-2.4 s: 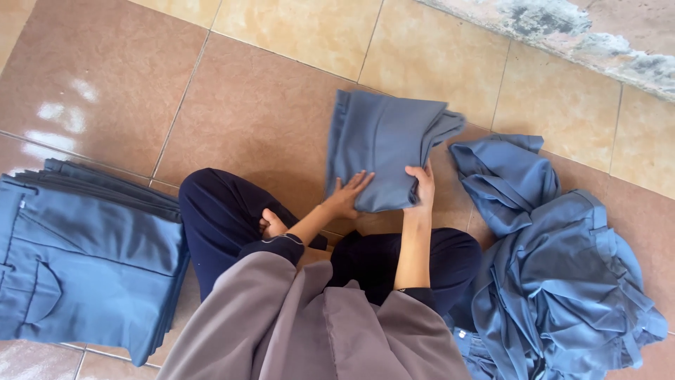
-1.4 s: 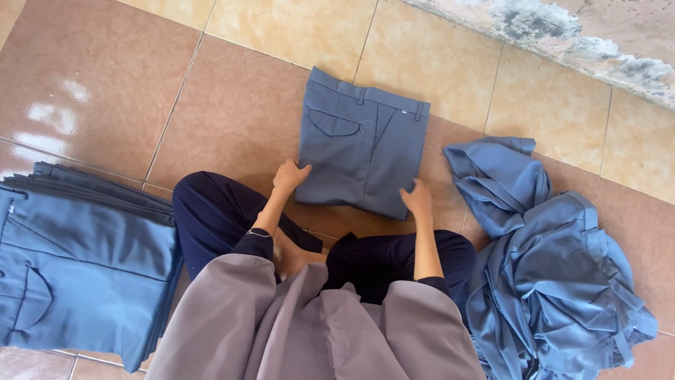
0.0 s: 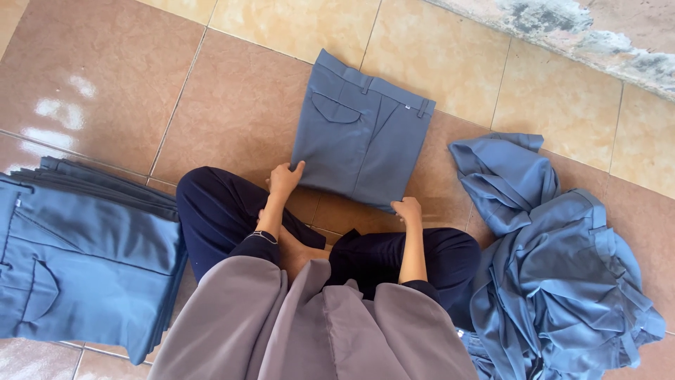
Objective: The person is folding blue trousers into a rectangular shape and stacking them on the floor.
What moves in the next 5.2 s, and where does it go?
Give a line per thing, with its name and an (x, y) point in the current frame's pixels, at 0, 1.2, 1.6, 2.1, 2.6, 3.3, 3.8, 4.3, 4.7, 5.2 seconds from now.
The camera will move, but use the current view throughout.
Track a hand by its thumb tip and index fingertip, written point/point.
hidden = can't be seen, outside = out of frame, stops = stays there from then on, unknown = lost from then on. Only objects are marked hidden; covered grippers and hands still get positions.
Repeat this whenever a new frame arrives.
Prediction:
folded blue trousers: (362, 135) (361, 135) (362, 135) (361, 134) (362, 135) (359, 139) (356, 146) stops
left hand: (301, 162)/(291, 167) (292, 158)/(292, 157) (292, 159)/(292, 159) (315, 173)/(300, 173) (314, 171)/(303, 166) (313, 165)/(303, 171) (313, 167)/(292, 175) (301, 159)/(297, 162) (293, 155)/(287, 156) (285, 153)/(285, 156)
right hand: (394, 207)/(401, 204) (403, 203)/(408, 204) (406, 208)/(407, 208) (388, 183)/(405, 189) (381, 188)/(398, 194) (378, 194)/(391, 192) (378, 192)/(396, 197) (400, 180)/(402, 180) stops

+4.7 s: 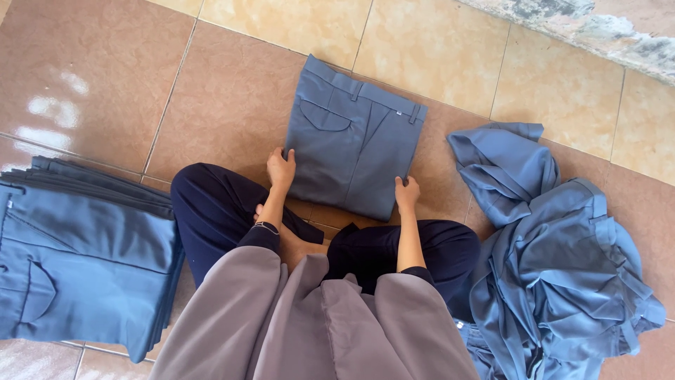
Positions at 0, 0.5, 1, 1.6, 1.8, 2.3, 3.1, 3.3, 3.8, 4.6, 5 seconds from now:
folded blue trousers: (352, 140) (352, 140) (353, 141) (354, 141) (354, 141) (355, 140) (353, 140) (352, 138) (355, 150) (336, 151) (273, 157)
left hand: (291, 151)/(285, 152) (283, 148)/(283, 152) (281, 147)/(282, 148) (283, 148)/(283, 150) (283, 148)/(285, 150) (283, 155)/(284, 156) (289, 157)/(282, 155) (296, 148)/(282, 146) (311, 150)/(297, 156) (273, 132)/(275, 149) (183, 159)/(185, 172)
right hand: (398, 177)/(406, 176) (399, 174)/(403, 178) (408, 177)/(407, 179) (409, 180)/(409, 182) (404, 182)/(407, 185) (404, 185)/(407, 186) (390, 181)/(402, 181) (386, 173)/(398, 173) (393, 163)/(401, 168) (395, 151)/(408, 155) (338, 139)/(358, 130)

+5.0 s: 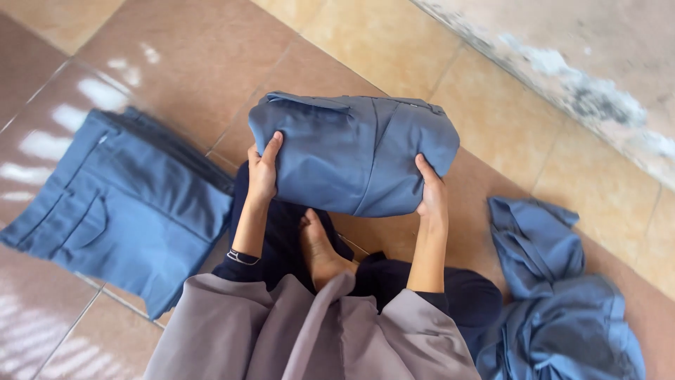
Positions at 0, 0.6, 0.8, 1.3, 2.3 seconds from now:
folded blue trousers: (353, 151) (164, 203) (93, 238) (87, 251) (96, 252)
left hand: (278, 130)/(272, 143) (61, 241)/(71, 251) outside/(8, 301) (67, 306)/(82, 306) (96, 256)/(32, 272)
right hand: (415, 152)/(429, 152) (243, 159)/(245, 141) (170, 174)/(172, 154) (144, 221)/(160, 200) (113, 228)/(106, 195)

